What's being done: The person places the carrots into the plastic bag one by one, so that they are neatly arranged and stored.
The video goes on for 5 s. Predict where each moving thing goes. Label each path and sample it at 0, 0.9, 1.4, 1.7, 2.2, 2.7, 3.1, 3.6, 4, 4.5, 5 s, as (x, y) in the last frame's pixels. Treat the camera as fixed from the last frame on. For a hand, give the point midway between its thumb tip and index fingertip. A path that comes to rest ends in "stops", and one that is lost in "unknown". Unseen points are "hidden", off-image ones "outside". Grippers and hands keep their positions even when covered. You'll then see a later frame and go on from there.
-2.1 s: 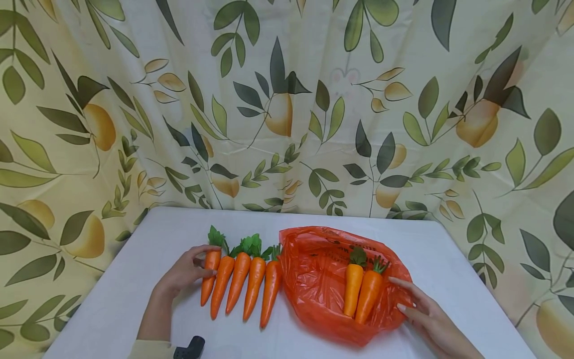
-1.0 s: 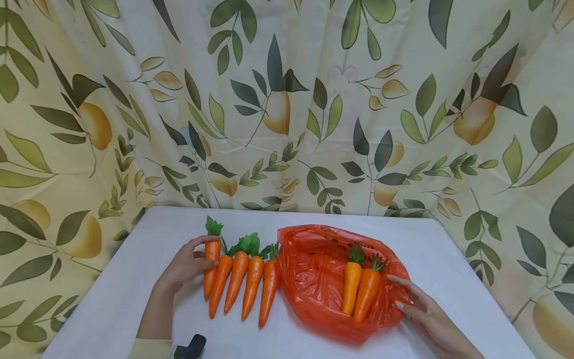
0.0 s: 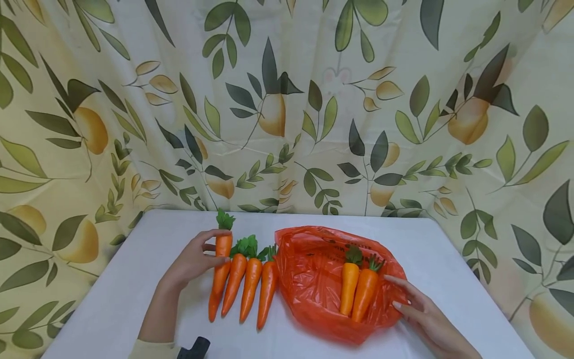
orange carrot with green leaves: (222, 257) (247, 256) (259, 256) (265, 257) (281, 260) (296, 265) (308, 269) (321, 273) (329, 279) stops
left hand: (241, 246) (266, 245) (278, 243) (284, 244) (301, 248) (317, 254) (329, 259) (341, 263) (348, 269) stops

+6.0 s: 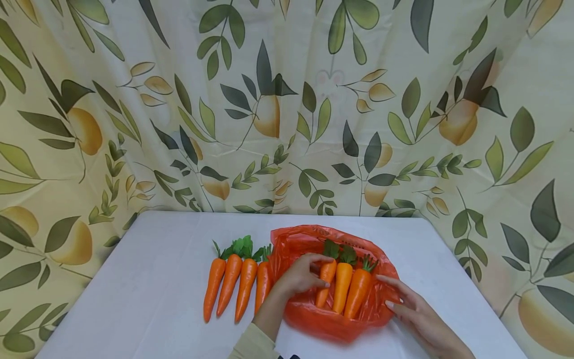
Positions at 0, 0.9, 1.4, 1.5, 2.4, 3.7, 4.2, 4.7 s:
left hand: (341, 273) (336, 263) (329, 257) (326, 255) (305, 250) (251, 248) (232, 250) (226, 256)

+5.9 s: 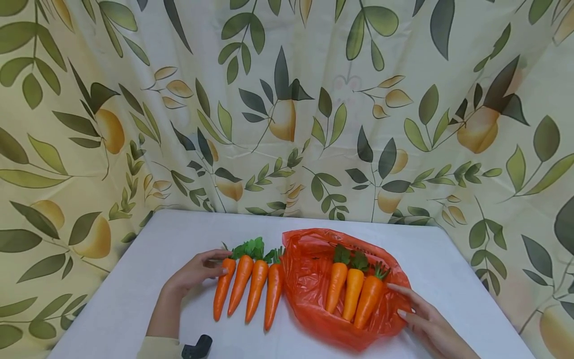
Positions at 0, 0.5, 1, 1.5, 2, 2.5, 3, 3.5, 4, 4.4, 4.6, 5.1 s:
orange carrot with thin leafy stem: (223, 284) (224, 285) (224, 276) (221, 270) (221, 269) (222, 267) (232, 263) (244, 256) (261, 253) (278, 255) (285, 258) (297, 262)
left hand: (242, 263) (245, 269) (243, 259) (239, 253) (238, 251) (240, 249) (250, 244) (263, 237) (280, 235) (299, 237) (306, 240) (320, 244)

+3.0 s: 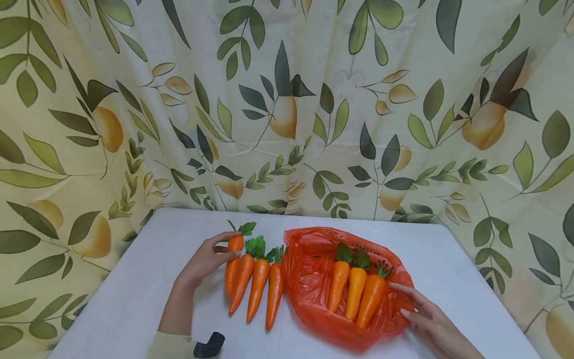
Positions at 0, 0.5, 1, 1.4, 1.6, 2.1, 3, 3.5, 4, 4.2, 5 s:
orange carrot with thin leafy stem: (233, 262) (244, 255) (262, 253) (280, 254) (286, 257) (299, 262) (323, 277) stops
left hand: (251, 243) (264, 236) (281, 234) (300, 236) (307, 239) (322, 243) (344, 259) (346, 260) (345, 264) stops

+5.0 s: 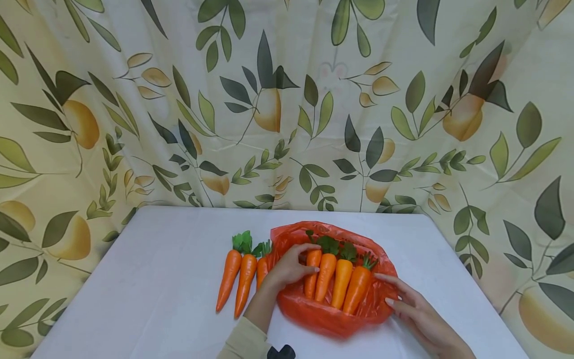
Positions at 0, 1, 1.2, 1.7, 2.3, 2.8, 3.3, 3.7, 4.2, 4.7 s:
left hand: (330, 257) (328, 255) (326, 253) (320, 249) (301, 241) (268, 239) (246, 241) (238, 244) (244, 250) (246, 255)

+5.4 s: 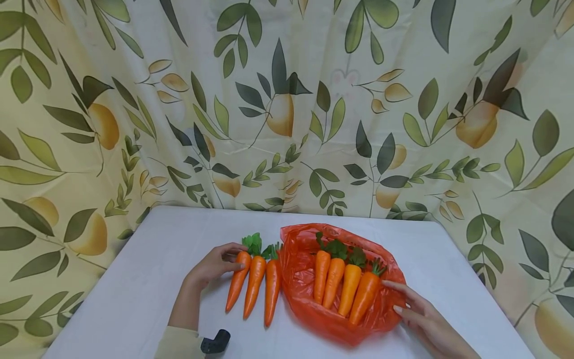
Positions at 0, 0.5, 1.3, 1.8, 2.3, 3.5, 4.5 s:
orange carrot with bright bushy leaves: (239, 277) (237, 277) (236, 271) (238, 265) (246, 260) (283, 254) (312, 260)
left hand: (257, 258) (257, 262) (255, 256) (256, 246) (265, 242) (300, 236) (332, 244)

